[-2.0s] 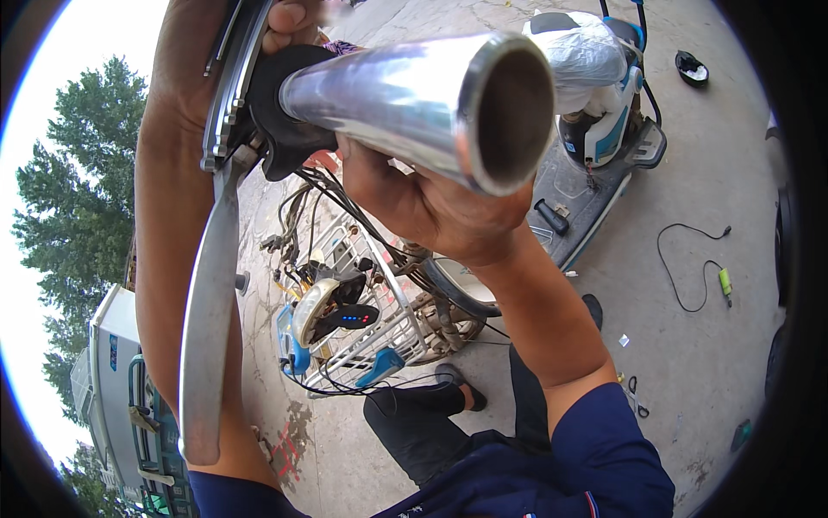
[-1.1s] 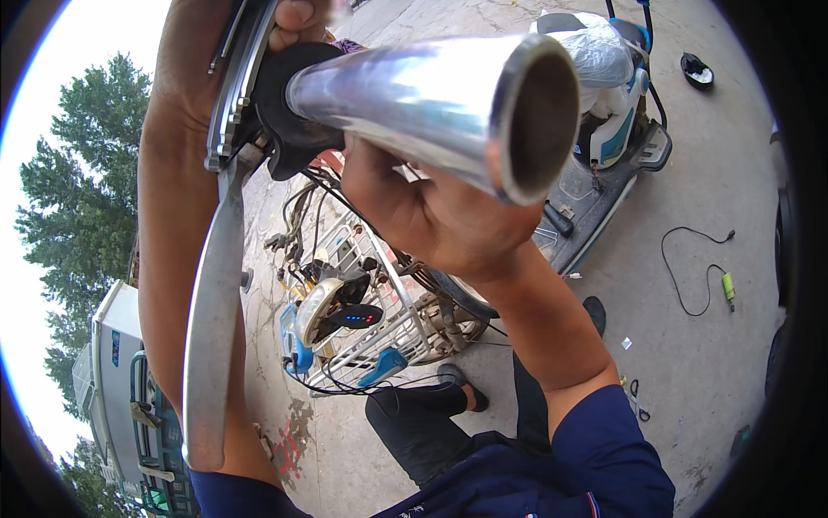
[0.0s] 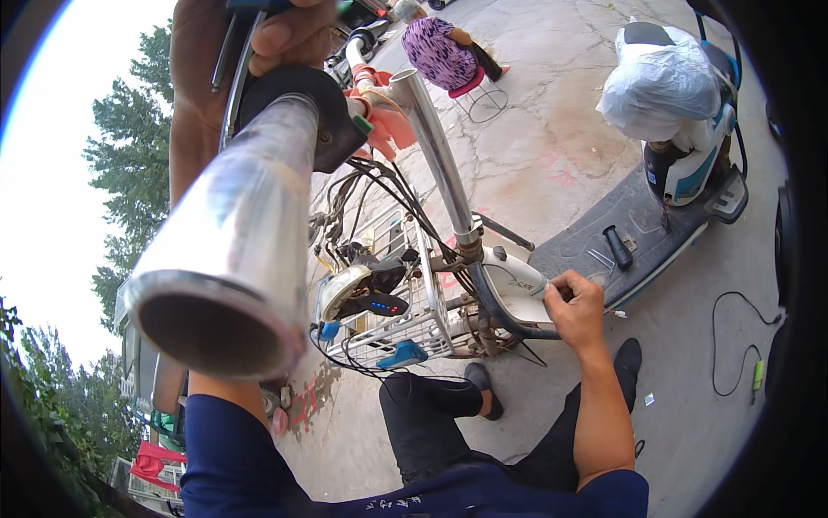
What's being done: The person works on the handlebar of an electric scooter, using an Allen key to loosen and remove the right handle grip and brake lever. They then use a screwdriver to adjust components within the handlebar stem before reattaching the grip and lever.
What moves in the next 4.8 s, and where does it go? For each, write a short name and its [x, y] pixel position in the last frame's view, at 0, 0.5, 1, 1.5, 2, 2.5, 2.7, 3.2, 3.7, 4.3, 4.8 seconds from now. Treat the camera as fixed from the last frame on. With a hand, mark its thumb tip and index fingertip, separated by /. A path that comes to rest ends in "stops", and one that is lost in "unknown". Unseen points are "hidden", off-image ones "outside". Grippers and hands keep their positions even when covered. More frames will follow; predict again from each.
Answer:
hex key set in blue holder: [239, 45] [237, 72] [236, 94] [256, 80] [266, 81] [289, 72] [288, 70] [273, 78] [281, 78] [312, 53] [312, 46]
small silver Allen key: [549, 285] [538, 312] [537, 307] [535, 301] [534, 295] [513, 274] [461, 227] [450, 225] [417, 218] [367, 189] [332, 170]
chrome scooter handlebar with brake lever: [291, 123] [286, 138] [303, 107] [323, 98] [335, 100] [354, 101] [354, 99] [336, 104] [349, 100] [377, 83] [381, 76]
right hand: [549, 287]/[551, 292] [537, 316]/[541, 313] [541, 317]/[544, 316] [537, 316]/[540, 315] [540, 298]/[541, 296] [484, 204]/[511, 107] [430, 195]/[434, 92] [428, 196]/[428, 83] [390, 199]/[386, 95] [392, 180]/[440, 122] [346, 215]/[377, 152]

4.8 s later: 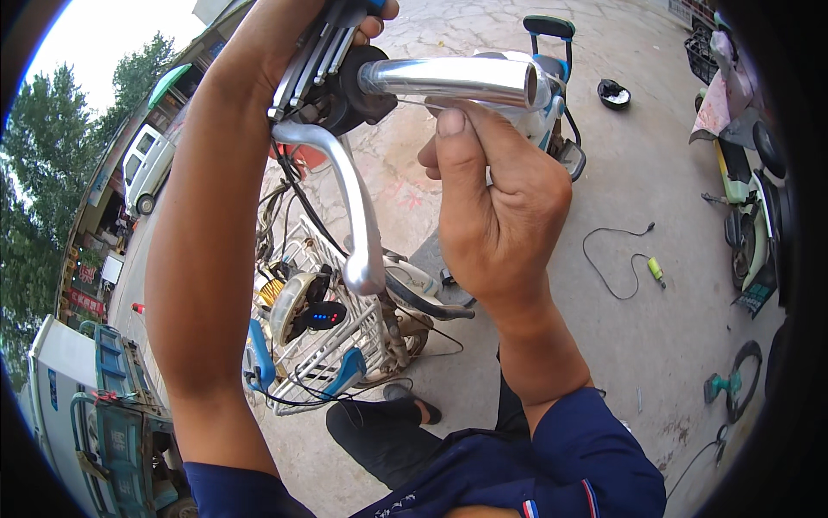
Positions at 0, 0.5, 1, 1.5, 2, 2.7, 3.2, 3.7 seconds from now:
hex key set in blue holder: [321, 49] [327, 53] [329, 52] [341, 51] [317, 59] [314, 60] [323, 56] [338, 43]
small silver Allen key: [419, 104] [423, 101] [427, 98] [436, 93] [413, 105] [418, 100] [420, 100] hidden
chrome scooter handlebar with brake lever: [370, 79] [372, 77] [379, 72] [383, 71] [351, 74] [342, 73] [326, 78] [277, 99]
right hand: [454, 114]/[438, 100] [465, 105]/[454, 97] [449, 112]/[433, 107] [465, 98]/[438, 102] [435, 124]/[425, 102] [449, 100]/[429, 103] [440, 104]/[426, 111] [490, 166]/[463, 172]

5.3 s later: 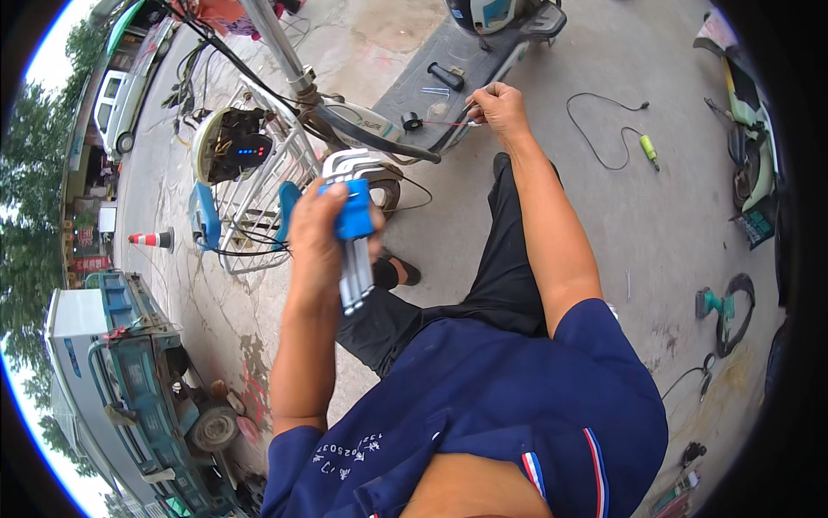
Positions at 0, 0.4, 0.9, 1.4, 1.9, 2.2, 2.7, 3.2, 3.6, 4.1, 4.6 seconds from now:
hex key set in blue holder: [353, 223] [439, 149] [426, 115] [421, 120] [431, 128] [420, 111] stops
small silver Allen key: [468, 110] [504, 91] [489, 90] [475, 109] [461, 127] [474, 136] [502, 158] [521, 154] [523, 152] [539, 152] [547, 154]
chrome scooter handlebar with brake lever: hidden [93, 33] [93, 33] [93, 33] [93, 33] [93, 33] outside outside outside outside outside
left hand: [326, 181]/[342, 183] [434, 125]/[445, 133] [415, 99]/[418, 103] [414, 102]/[414, 106] [418, 95]/[406, 103] [407, 53]/[373, 40] outside outside outside outside outside
right hand: [473, 90]/[473, 97] [503, 86]/[501, 91] [492, 97]/[491, 96] [441, 113]/[439, 117] [459, 129]/[459, 125] [453, 161]/[453, 156] [473, 169]/[472, 159] [492, 162]/[491, 153] [496, 160]/[494, 152] [511, 159]/[508, 152] [521, 159]/[519, 153]

